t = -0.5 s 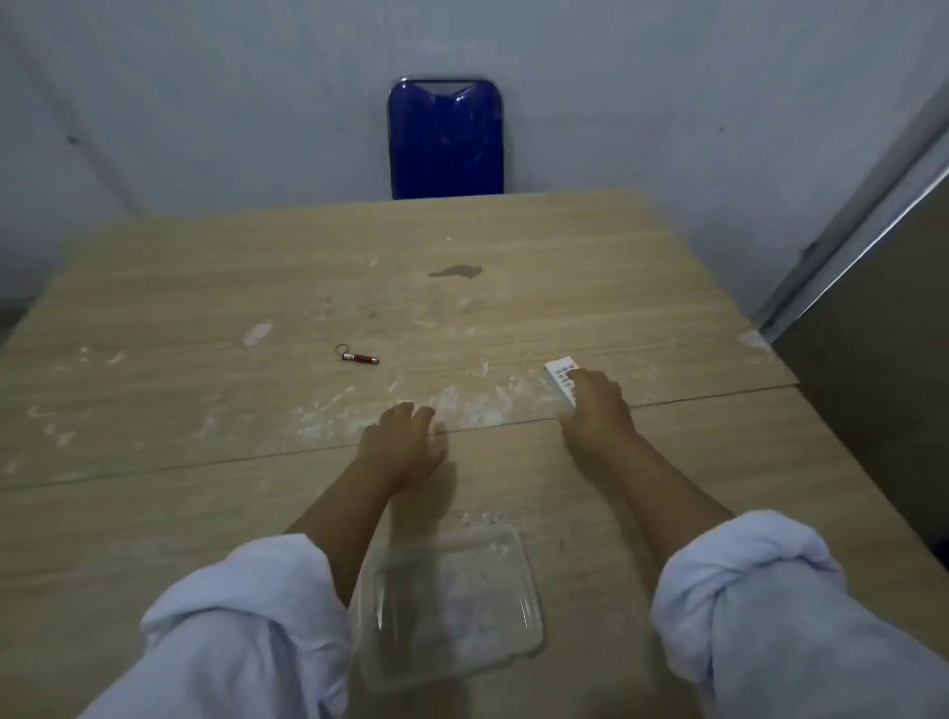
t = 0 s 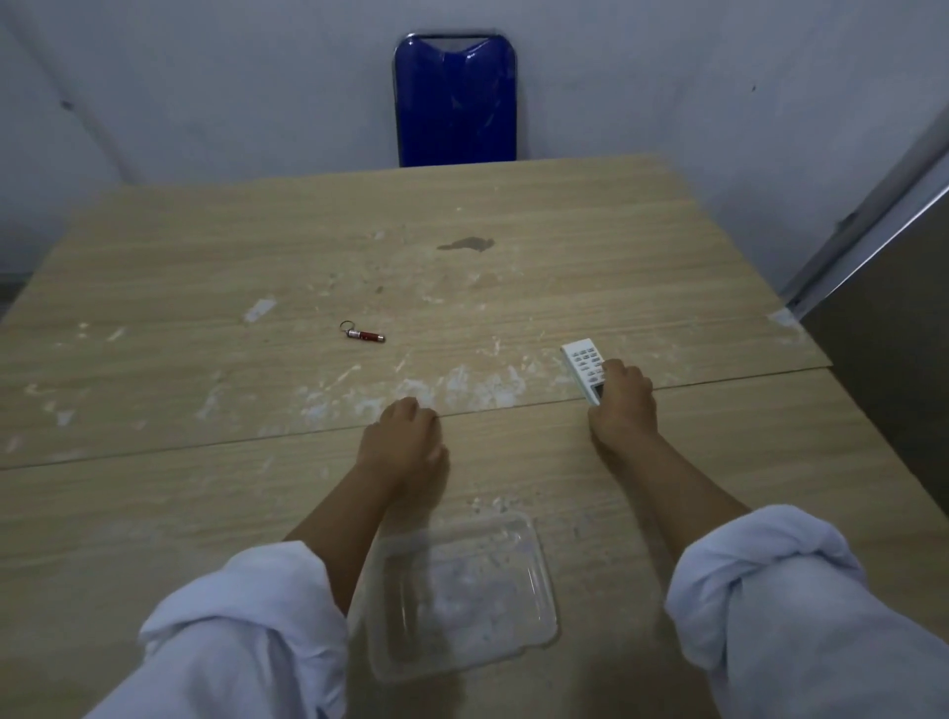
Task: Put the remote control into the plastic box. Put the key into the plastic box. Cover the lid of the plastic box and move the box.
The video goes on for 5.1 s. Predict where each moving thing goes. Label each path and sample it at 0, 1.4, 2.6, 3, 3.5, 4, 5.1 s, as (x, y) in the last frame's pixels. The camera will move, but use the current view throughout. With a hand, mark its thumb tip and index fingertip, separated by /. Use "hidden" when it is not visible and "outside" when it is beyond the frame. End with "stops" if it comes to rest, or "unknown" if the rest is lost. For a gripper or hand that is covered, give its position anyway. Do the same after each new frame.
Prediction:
white remote control: (590, 372) (433, 573) (447, 571) stops
red and silver keychain: (363, 335) (363, 335) (365, 350) (377, 387) (455, 567) (457, 623) (458, 638)
clear plastic lid: (126, 586) (126, 586) (126, 586) (126, 586) (126, 586) (126, 586) (146, 610)
left hand: (442, 446)/(429, 416) (366, 568)/(369, 576) (354, 355)/(356, 345) (369, 396)/(366, 386) (446, 580)/(447, 563) (438, 634)/(453, 613) (38, 665)/(33, 622)
right hand: (602, 406)/(609, 373) (446, 596)/(449, 577) (492, 425)/(504, 389) (499, 432)/(500, 416) (532, 543)/(517, 512) (544, 553)/(525, 511) (230, 587)/(243, 585)

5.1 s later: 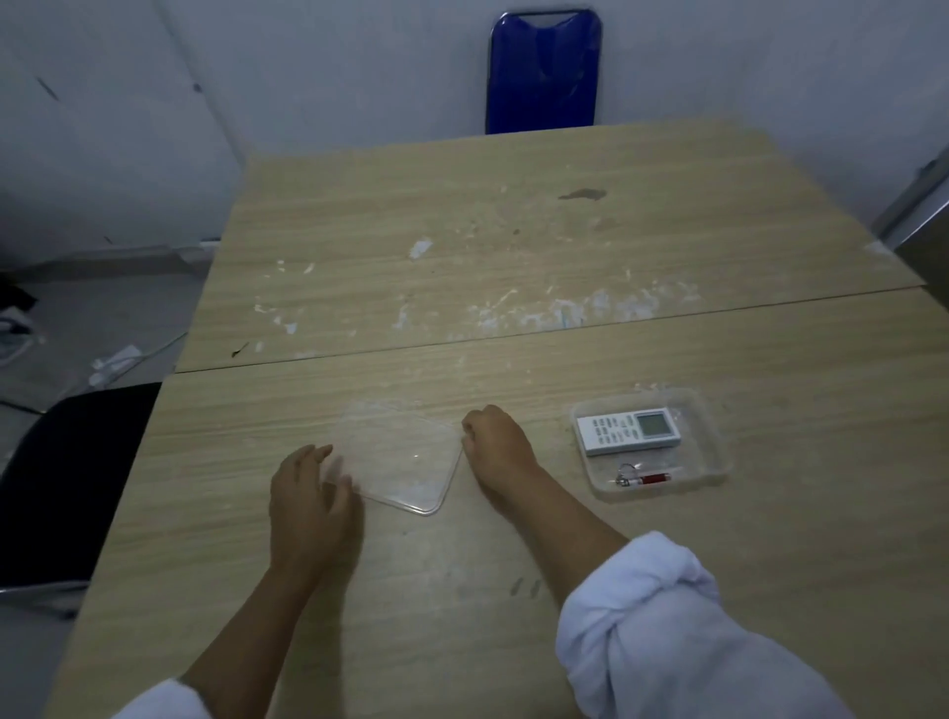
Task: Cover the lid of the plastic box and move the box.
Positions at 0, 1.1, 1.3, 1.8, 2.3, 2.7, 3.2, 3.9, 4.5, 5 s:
white remote control: (627, 430) (627, 430) (627, 430) (627, 430) (627, 430) (627, 430) (627, 430) (627, 430) (832, 328) (832, 310)
red and silver keychain: (644, 479) (644, 479) (644, 479) (644, 479) (644, 479) (644, 479) (644, 479) (644, 479) (836, 369) (847, 346)
clear plastic box: (649, 442) (649, 442) (649, 442) (649, 442) (649, 442) (649, 442) (649, 442) (678, 437) (851, 337) (852, 319)
clear plastic lid: (394, 460) (535, 357) (596, 372) (651, 432) (643, 438) (638, 438) (637, 443) (672, 431) (850, 332) (852, 314)
left hand: (345, 482)/(330, 457) (443, 356)/(471, 369) (508, 360)/(529, 382) (588, 456)/(586, 452) (582, 467)/(564, 445) (617, 434)/(577, 393) (617, 445)/(580, 400) (619, 449)/(612, 451) (804, 349)/(791, 335) (824, 337)/(805, 325)
right hand: (468, 436)/(471, 439) (623, 342)/(613, 343) (691, 366)/(673, 363) (741, 435)/(724, 409) (727, 450)/(712, 418) (664, 429)/(676, 382) (665, 437)/(677, 387) (746, 421)/(739, 430) (926, 334)/(911, 339) (922, 327)/(903, 318)

